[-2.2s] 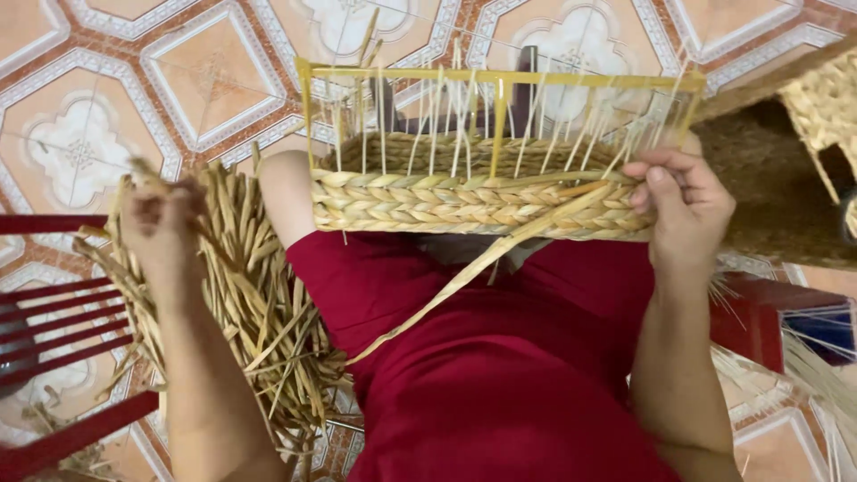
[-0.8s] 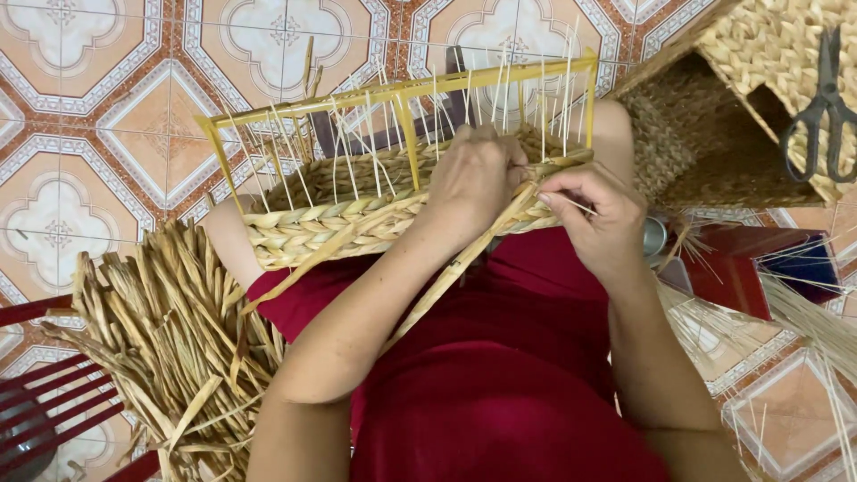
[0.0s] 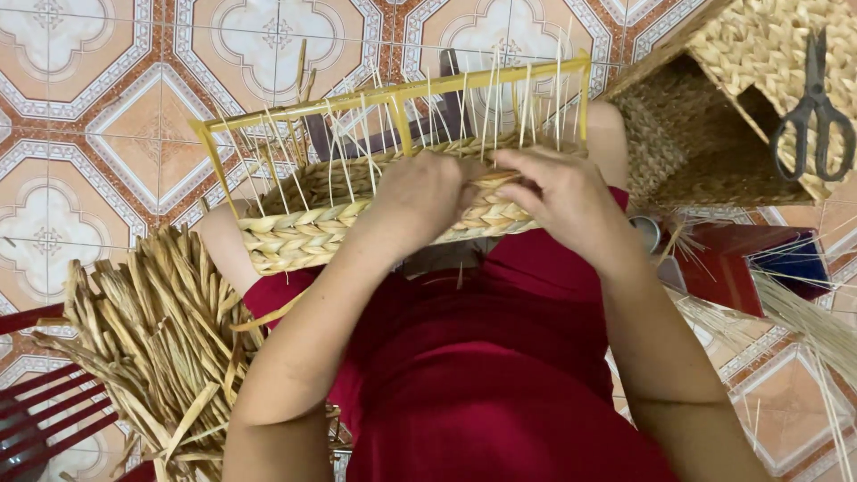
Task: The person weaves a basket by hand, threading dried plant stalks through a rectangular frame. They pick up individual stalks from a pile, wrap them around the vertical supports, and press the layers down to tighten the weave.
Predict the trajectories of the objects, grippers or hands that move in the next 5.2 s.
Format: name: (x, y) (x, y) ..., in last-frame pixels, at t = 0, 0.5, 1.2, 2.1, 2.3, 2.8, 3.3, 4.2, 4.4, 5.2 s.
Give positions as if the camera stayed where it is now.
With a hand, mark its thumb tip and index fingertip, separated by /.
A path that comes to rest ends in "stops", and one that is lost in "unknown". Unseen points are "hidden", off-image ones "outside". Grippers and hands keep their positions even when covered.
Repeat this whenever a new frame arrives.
golden dried stalk with thin tip: (279, 313) (325, 273) (328, 312) (333, 285) (306, 281) (339, 223) (357, 188) (315, 327) (446, 227) (426, 173)
pale dried stalk: (493, 178) (364, 179) (352, 207) (309, 244) (282, 244) (270, 252) (236, 256) (457, 191) (455, 186) (223, 362)
left hand: (477, 197)/(473, 183) (529, 225)/(517, 207) (480, 182)/(500, 181) (474, 209)/(461, 184) (462, 200)/(450, 182) (474, 183)/(464, 181) (479, 176)/(484, 182) (459, 206)/(444, 171) (437, 191)/(422, 187) (402, 191)/(397, 180)
right hand: (500, 180)/(498, 162) (507, 165)/(514, 154) (506, 162)/(497, 152) (514, 155)/(509, 144) (479, 204)/(474, 168) (487, 170)/(494, 164) (496, 176)/(497, 159) (491, 180)/(481, 166) (489, 168)/(489, 161) (456, 186)/(461, 175)

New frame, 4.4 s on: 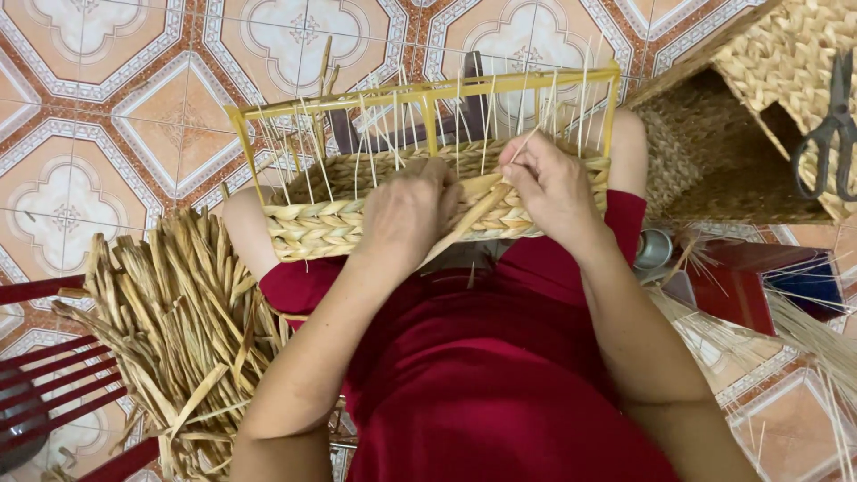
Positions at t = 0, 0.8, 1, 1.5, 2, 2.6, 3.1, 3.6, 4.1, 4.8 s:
golden dried stalk with thin tip: (462, 225) (446, 169) (371, 132) (403, 122) (462, 200) (418, 258) (457, 209) (362, 277) (311, 213) (364, 197)
pale dried stalk: (475, 183) (237, 339) (247, 283) (296, 283) (331, 140) (387, 197) (306, 210) (329, 204) (306, 225) (272, 258)
left hand: (457, 187)/(443, 182) (425, 184)/(420, 173) (461, 177)/(445, 163) (477, 157)/(481, 163) (440, 183)/(421, 130) (362, 214)/(351, 212) (428, 223)/(415, 214) (478, 195)/(471, 189) (450, 191)/(439, 175) (456, 139)/(463, 141)
right hand: (509, 168)/(510, 161) (477, 183)/(482, 172) (488, 172)/(495, 165) (502, 168)/(503, 161) (489, 173)/(477, 157) (486, 168)/(489, 160) (485, 166)/(489, 157) (489, 167)/(492, 159) (462, 194)/(457, 168) (488, 166)/(480, 157)

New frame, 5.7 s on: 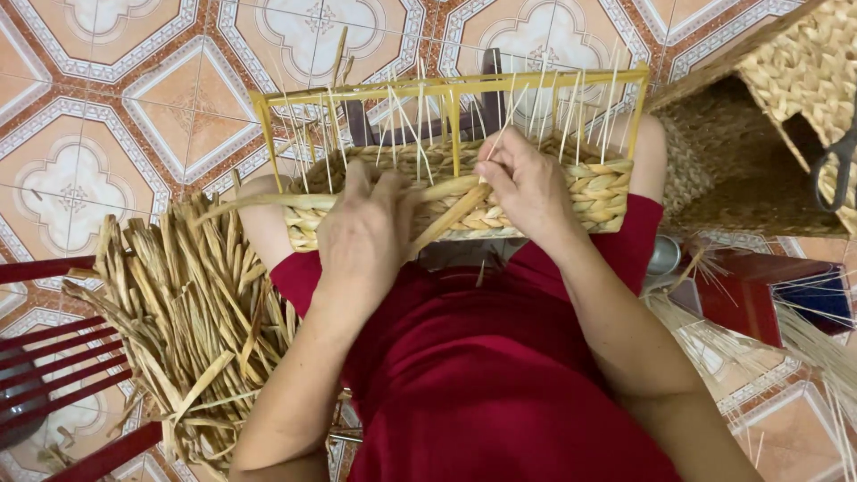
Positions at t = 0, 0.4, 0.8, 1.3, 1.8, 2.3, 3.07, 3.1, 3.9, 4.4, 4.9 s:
golden dried stalk with thin tip: (449, 218) (454, 187) (361, 132) (422, 31) (403, 87) (444, 138) (328, 233) (330, 236) (345, 230) (283, 224) (306, 209)
pale dried stalk: (308, 201) (273, 205) (261, 203) (418, 277) (430, 261) (399, 278) (399, 278) (399, 278) (346, 279) (291, 137) (329, 46)
left hand: (420, 208)/(409, 184) (447, 202)/(443, 177) (447, 204)/(443, 185) (449, 159)/(448, 117) (430, 158)/(436, 149) (399, 192)/(409, 182) (254, 230)/(293, 198) (255, 232)/(293, 199) (472, 223)/(460, 154) (422, 187)/(411, 171) (441, 148)/(445, 147)
right hand: (483, 167)/(486, 159) (466, 187)/(464, 169) (470, 166)/(474, 159) (467, 161)/(471, 162) (493, 172)/(480, 160) (625, 162)/(624, 137) (634, 118)/(625, 105) (635, 118)/(626, 105) (612, 123)/(601, 113) (450, 171)/(451, 158) (471, 156)/(465, 146)

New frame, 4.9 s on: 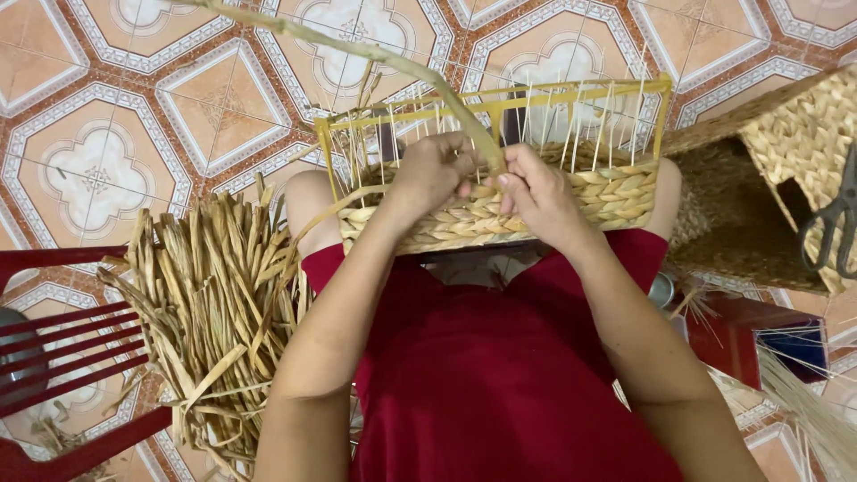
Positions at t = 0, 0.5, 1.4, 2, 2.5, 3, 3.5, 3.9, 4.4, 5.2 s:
golden dried stalk with thin tip: (335, 210) (461, 211) (422, 258) (462, 199) (369, 142) (404, 190) (416, 200) (343, 223) (278, 194) (429, 219)
pale dried stalk: (388, 60) (287, 186) (277, 310) (266, 247) (263, 213) (342, 242) (409, 266) (294, 332) (344, 96) (252, 168)
left hand: (473, 166)/(477, 164) (441, 196)/(430, 163) (432, 193)/(415, 189) (447, 211)/(456, 185) (460, 185)/(452, 177) (460, 183)/(466, 186) (401, 202)/(395, 193) (428, 222)/(427, 194) (448, 198)/(429, 187) (417, 203)/(399, 169)
right hand: (502, 176)/(497, 166) (482, 178)/(483, 183) (487, 184)/(488, 172) (490, 167)/(485, 160) (469, 179)/(468, 177) (483, 171)/(476, 166) (468, 177)/(469, 171) (480, 165)/(480, 162) (452, 182)/(454, 177) (448, 185)/(440, 183)

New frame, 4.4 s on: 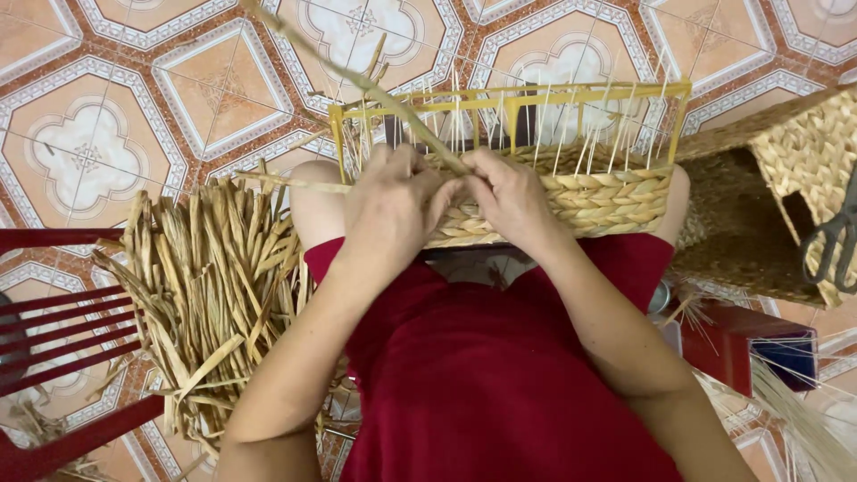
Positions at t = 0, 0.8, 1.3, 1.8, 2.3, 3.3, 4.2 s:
golden dried stalk with thin tip: (288, 182) (437, 213) (324, 252) (254, 146) (382, 98) (296, 203) hidden
pale dried stalk: (362, 83) (267, 154) (282, 205) (240, 155) (260, 275) (289, 313) (362, 102)
left hand: (460, 193)/(441, 182) (427, 197)/(410, 161) (440, 233)/(434, 175) (420, 198)/(405, 172) (437, 174)/(440, 188) (413, 226)/(398, 182) (411, 177)/(399, 171)
right hand: (463, 177)/(465, 172) (457, 180)/(449, 177) (464, 167)/(463, 159) (439, 186)/(442, 183) (454, 177)/(456, 172) (441, 180)/(443, 171) (430, 178)/(434, 172)

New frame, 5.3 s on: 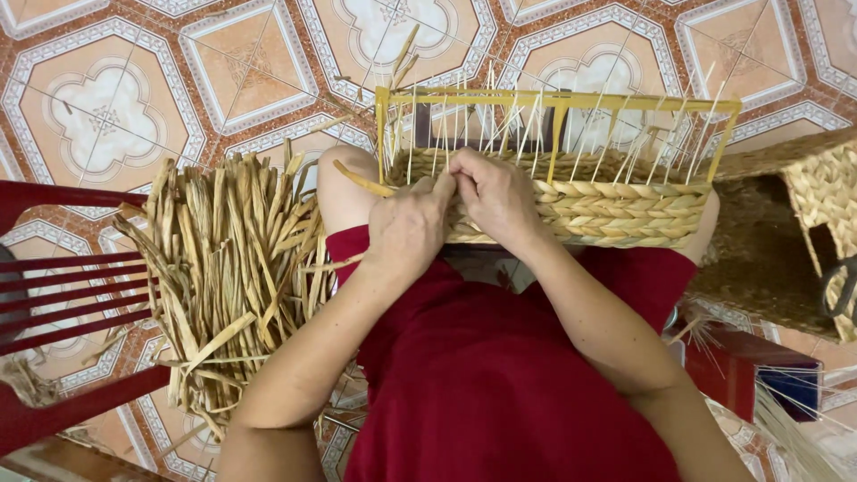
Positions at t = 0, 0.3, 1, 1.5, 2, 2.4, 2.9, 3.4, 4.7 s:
golden dried stalk with thin tip: (328, 265) (324, 259) (302, 230) (284, 207) (298, 279) (408, 222) (278, 240) (358, 95) (384, 182)
pale dried stalk: (364, 182) (354, 184) (316, 200) (379, 122) (408, 93) (404, 193) (359, 188) (310, 184) hidden
left hand: (443, 202)/(442, 194) (440, 195)/(438, 187) (431, 235)/(431, 172) (433, 195)/(413, 179) (442, 190)/(437, 186) (383, 193)/(367, 186) (383, 209)/(391, 184) (400, 167)/(399, 161) (369, 192)/(362, 174)
right hand: (457, 172)/(455, 175) (460, 179)/(454, 176) (470, 156)/(468, 155) (440, 177)/(442, 173) (449, 172)/(445, 166) (437, 180)/(436, 172) (431, 180)/(430, 174) (424, 175)/(428, 167) (392, 187)/(393, 178)

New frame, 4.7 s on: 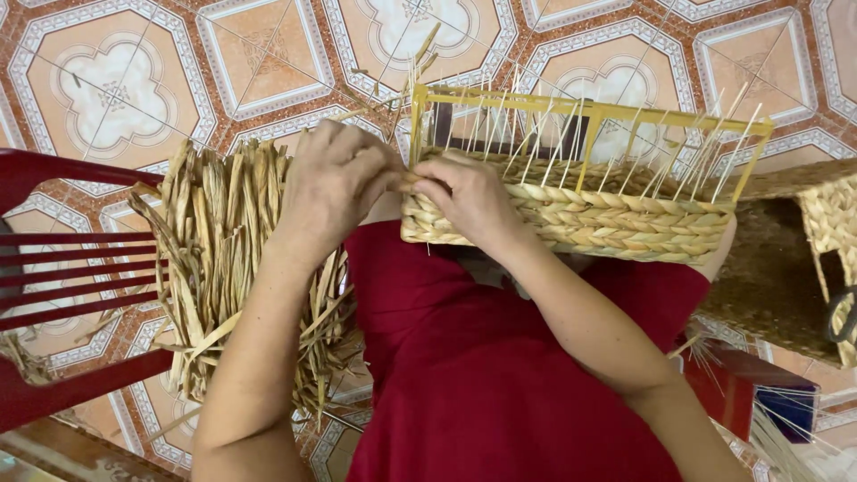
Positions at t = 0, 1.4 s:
golden dried stalk with thin tip: (408, 177) (345, 220)
left hand: (393, 185)/(388, 166) (332, 122)/(336, 100)
right hand: (415, 183)/(417, 173) (468, 193)/(455, 184)

